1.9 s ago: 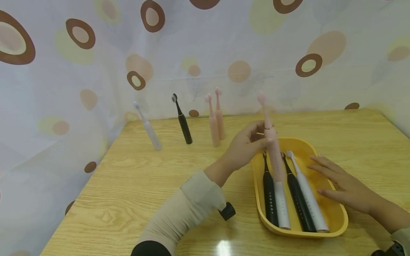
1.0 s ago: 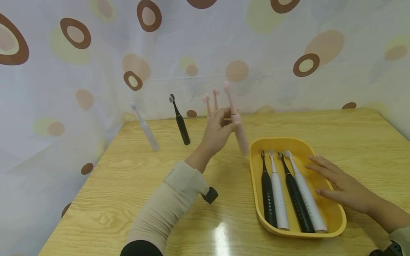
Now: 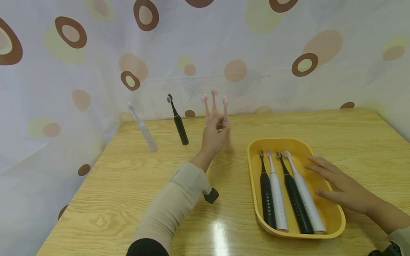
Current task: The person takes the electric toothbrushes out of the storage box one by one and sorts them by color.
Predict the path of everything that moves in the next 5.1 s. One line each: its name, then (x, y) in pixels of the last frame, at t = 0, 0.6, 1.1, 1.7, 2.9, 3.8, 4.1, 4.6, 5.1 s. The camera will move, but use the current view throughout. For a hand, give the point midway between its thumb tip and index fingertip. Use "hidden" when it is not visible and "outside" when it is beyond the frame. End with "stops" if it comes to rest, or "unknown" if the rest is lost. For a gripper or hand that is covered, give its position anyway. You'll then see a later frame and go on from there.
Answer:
left hand: (232, 119) (231, 122) (228, 124) (228, 122) (228, 118) (235, 122) (253, 144) (276, 158) (285, 161)

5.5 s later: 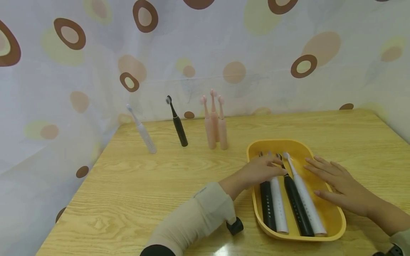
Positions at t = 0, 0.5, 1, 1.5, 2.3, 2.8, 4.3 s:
white electric toothbrush: (277, 196) (277, 196) (278, 195) (280, 194) (284, 189) (286, 188) (271, 166)
left hand: (287, 165) (284, 160) (287, 163) (288, 163) (288, 163) (290, 163) (274, 152)

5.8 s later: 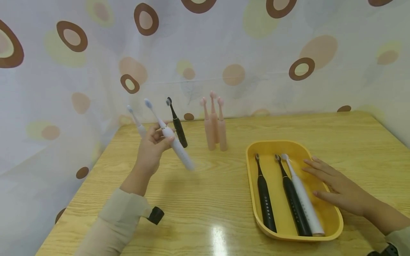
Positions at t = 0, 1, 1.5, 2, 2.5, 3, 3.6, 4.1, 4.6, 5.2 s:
white electric toothbrush: (172, 138) (133, 138) stops
left hand: (177, 130) (140, 131) (134, 132) (135, 132) (138, 133) (137, 133) (134, 135) (131, 137) (145, 139) (168, 142)

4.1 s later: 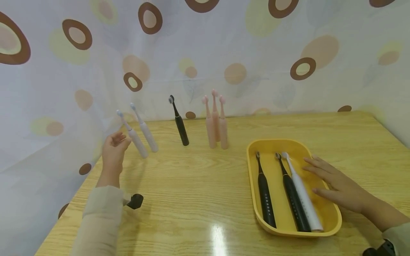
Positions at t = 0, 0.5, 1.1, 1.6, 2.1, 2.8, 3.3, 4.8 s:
left hand: (134, 135) (148, 136) (170, 140) (197, 142) (228, 150) (266, 162) (278, 166) (291, 177)

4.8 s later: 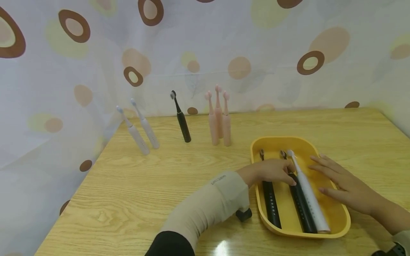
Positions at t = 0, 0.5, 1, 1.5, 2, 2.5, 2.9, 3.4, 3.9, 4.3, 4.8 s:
black electric toothbrush: (298, 194) (298, 194) (294, 195) (298, 191) (304, 186) (304, 186) (302, 186) (300, 184) (292, 167) (271, 156) (241, 147)
left hand: (297, 176) (298, 177) (295, 181) (300, 176) (306, 174) (306, 179) (306, 176) (305, 176) (297, 159) (277, 151) (247, 142)

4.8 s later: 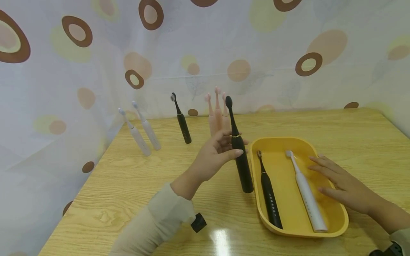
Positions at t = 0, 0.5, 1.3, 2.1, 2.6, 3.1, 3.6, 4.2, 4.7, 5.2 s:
black electric toothbrush: (239, 147) (214, 140) (184, 131) (177, 127) stops
left hand: (245, 143) (220, 134) (192, 126) (184, 124) (183, 123) (183, 124) (182, 125) (179, 129) (193, 133) (219, 139)

